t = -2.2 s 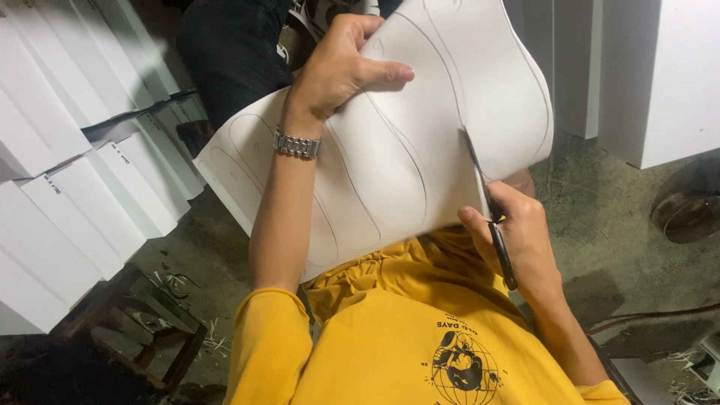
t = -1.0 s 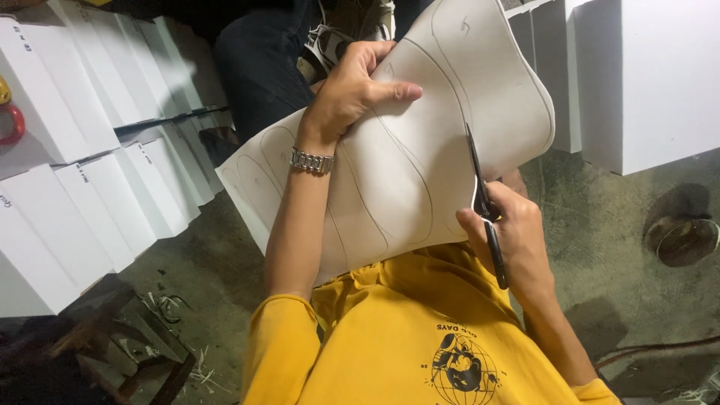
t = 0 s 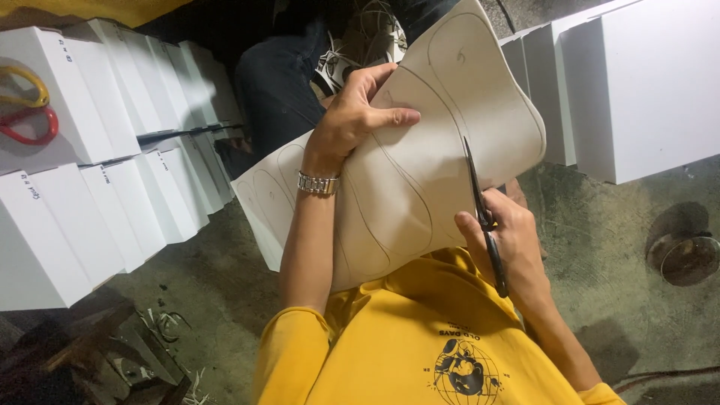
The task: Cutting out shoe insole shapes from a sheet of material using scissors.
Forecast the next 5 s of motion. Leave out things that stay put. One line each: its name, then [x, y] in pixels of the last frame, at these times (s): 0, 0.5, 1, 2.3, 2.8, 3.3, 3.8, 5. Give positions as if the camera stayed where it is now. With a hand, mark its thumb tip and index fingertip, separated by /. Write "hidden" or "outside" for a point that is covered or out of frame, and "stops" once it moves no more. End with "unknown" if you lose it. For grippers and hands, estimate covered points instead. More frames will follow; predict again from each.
black scissors: [485, 217] [488, 229] [484, 226] [496, 203] [501, 201] [506, 191] [505, 187] [497, 174]
large white sheet with traced outlines: [388, 186] [390, 188] [388, 187] [393, 195] [394, 195] [394, 199] [392, 202] [387, 212]
left hand: [419, 118]/[427, 82] [422, 116]/[427, 86] [420, 116]/[426, 85] [439, 138]/[427, 103] [442, 145]/[423, 102] [447, 155]/[426, 107] [450, 159]/[427, 114] [458, 166]/[433, 108]
right hand: [458, 215]/[485, 231] [466, 231]/[480, 238] [459, 224]/[489, 241] [464, 215]/[494, 202] [465, 209]/[511, 207] [468, 199]/[519, 201] [473, 209]/[500, 179] [449, 192]/[484, 170]

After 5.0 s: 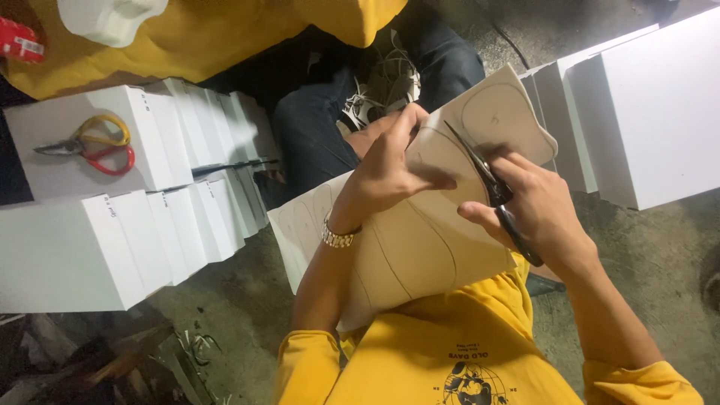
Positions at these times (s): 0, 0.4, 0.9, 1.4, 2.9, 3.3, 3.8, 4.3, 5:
black scissors: [495, 191] [496, 195] [490, 187] [504, 181] [486, 156] [494, 160] [439, 198] [452, 219] [436, 247]
large white sheet with traced outlines: [405, 234] [402, 233] [385, 230] stops
white insole piece: hidden hidden [525, 120] [498, 77] [447, 26] [408, 106] [370, 169] [337, 170] [299, 153]
left hand: [455, 183]/[432, 134] [438, 146]/[429, 144] [480, 101]/[478, 86] [488, 88]/[484, 91] [428, 60]/[402, 94] [418, 190]/[408, 155] [389, 191]/[386, 171] [367, 199]/[319, 159] [347, 188]/[304, 179]
right hand: [451, 208]/[485, 189] [454, 212]/[484, 192] [446, 200]/[496, 192] [461, 205]/[512, 192] [445, 184]/[494, 156] [467, 162]/[461, 162] [418, 203]/[416, 199] [434, 219]/[422, 214] [411, 258]/[426, 251]

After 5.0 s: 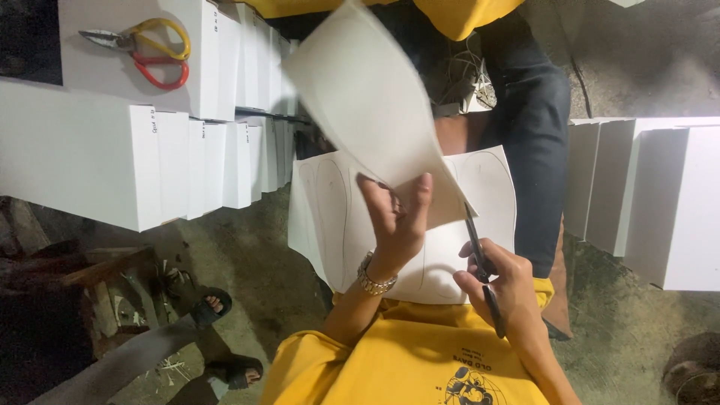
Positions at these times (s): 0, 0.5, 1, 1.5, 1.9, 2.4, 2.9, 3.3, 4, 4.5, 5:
white insole piece: [388, 129] [385, 136] [394, 128] [404, 136] [406, 137] [428, 145] [438, 150] [436, 157] [420, 166] [420, 171] [423, 179]
left hand: [426, 182]/[382, 158] [443, 200]/[413, 188] [444, 204]/[412, 183] [444, 206]/[402, 175] [444, 201]/[399, 167] [462, 213]/[417, 166] [472, 218]/[430, 167] [462, 220]/[430, 172] [441, 202]/[428, 184] [446, 205]/[429, 182] [447, 206]/[428, 181]
right hand: [455, 269]/[466, 265] [451, 274]/[463, 262] [453, 279]/[468, 266] [456, 271]/[469, 268] [452, 268]/[471, 270] [458, 267]/[475, 267] [459, 268]/[477, 270] [459, 268]/[475, 269] [454, 274]/[480, 274] [454, 274]/[476, 274] [454, 272]/[475, 272]

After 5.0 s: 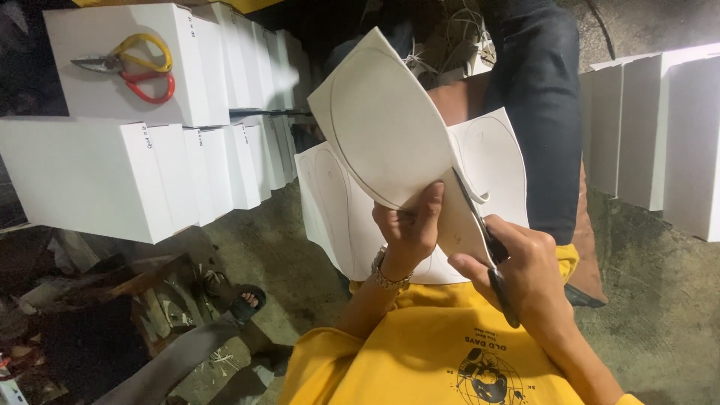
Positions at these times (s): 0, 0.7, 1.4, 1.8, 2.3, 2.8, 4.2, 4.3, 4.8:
black scissors: [489, 243] [483, 244] [488, 239] [488, 239] [484, 218] [484, 200] [507, 225] [508, 227] [564, 210]
white insole piece: [409, 160] [428, 158] [424, 173] [425, 185] [431, 185] [429, 187] [452, 205] [452, 208] [449, 193]
thin white offcut strip: hidden hidden hidden hidden hidden hidden [504, 159] [502, 175] [535, 124]
left hand: [439, 185]/[415, 161] [430, 167]/[429, 163] [438, 199]/[414, 172] [446, 203]/[439, 182] [421, 183]/[406, 162] [446, 194]/[409, 173] [467, 198]/[461, 178] [467, 197]/[461, 178] [466, 225]/[456, 185]
right hand: [456, 253]/[479, 250] [456, 266]/[470, 256] [481, 247]/[478, 257] [478, 243]/[480, 249] [490, 256]/[476, 253] [494, 253]/[493, 255] [495, 231]/[493, 237] [496, 233]/[497, 241] [530, 207]/[519, 209]

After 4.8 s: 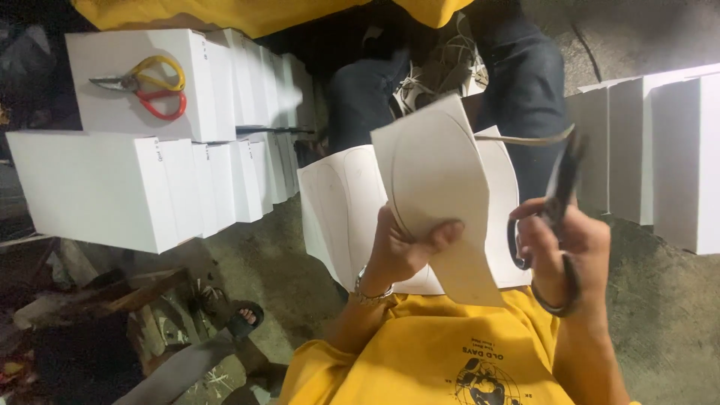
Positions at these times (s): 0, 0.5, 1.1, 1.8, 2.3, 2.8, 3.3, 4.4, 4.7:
black scissors: [554, 219] [491, 238] [495, 249] [498, 252] [502, 253] [506, 252] [515, 250] [525, 238] [527, 237]
white insole piece: [444, 202] [432, 223] [426, 217] [426, 216] [432, 223] [432, 228] [433, 229] [424, 221] [412, 244]
thin white offcut strip: [523, 139] [508, 120] stops
left hand: [461, 232]/[451, 196] [436, 225]/[428, 204] [439, 220]/[425, 189] [439, 221]/[424, 186] [435, 223]/[401, 190] [445, 226]/[436, 205] [447, 230]/[447, 209] [436, 231]/[435, 228] [378, 233]/[390, 227]
right hand: [522, 217]/[512, 219] [467, 244]/[484, 256] [457, 262]/[489, 258] [459, 262]/[501, 263] [461, 269]/[506, 268] [462, 271]/[520, 270] [468, 270]/[528, 266] [485, 265]/[551, 261] [483, 265]/[537, 255]

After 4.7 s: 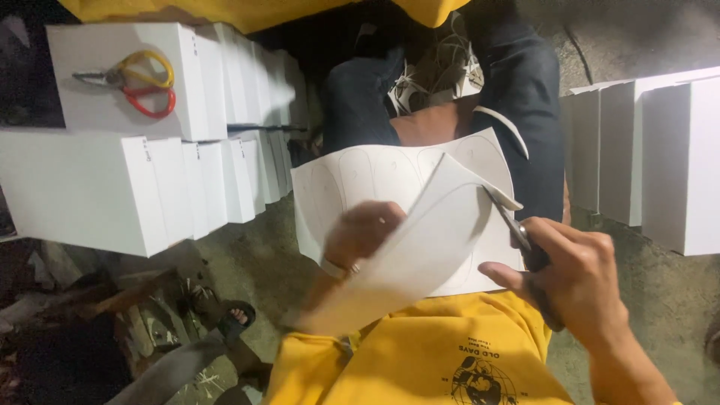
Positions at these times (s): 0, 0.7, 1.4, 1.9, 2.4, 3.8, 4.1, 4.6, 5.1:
black scissors: [525, 245] [503, 260] [509, 261] [515, 262] [518, 263] [521, 256] stops
white insole piece: [411, 250] [393, 227] [392, 230] [389, 220] [385, 211] [391, 193] [365, 188] [369, 193] [380, 190]
left hand: [376, 239]/[389, 233] [460, 222]/[462, 248] [464, 238]/[454, 266] [441, 242]/[458, 243] [425, 223]/[456, 239] [439, 245]/[426, 200] [431, 220]/[397, 178] [438, 232]/[406, 185] [450, 241]/[422, 179]
right hand: [482, 273]/[536, 263] [461, 288]/[499, 266] [463, 283]/[521, 276] [469, 284]/[531, 277] [470, 286]/[533, 274] [476, 279]/[539, 274] [476, 278]/[536, 265] [475, 273]/[540, 269] [477, 270]/[540, 268]

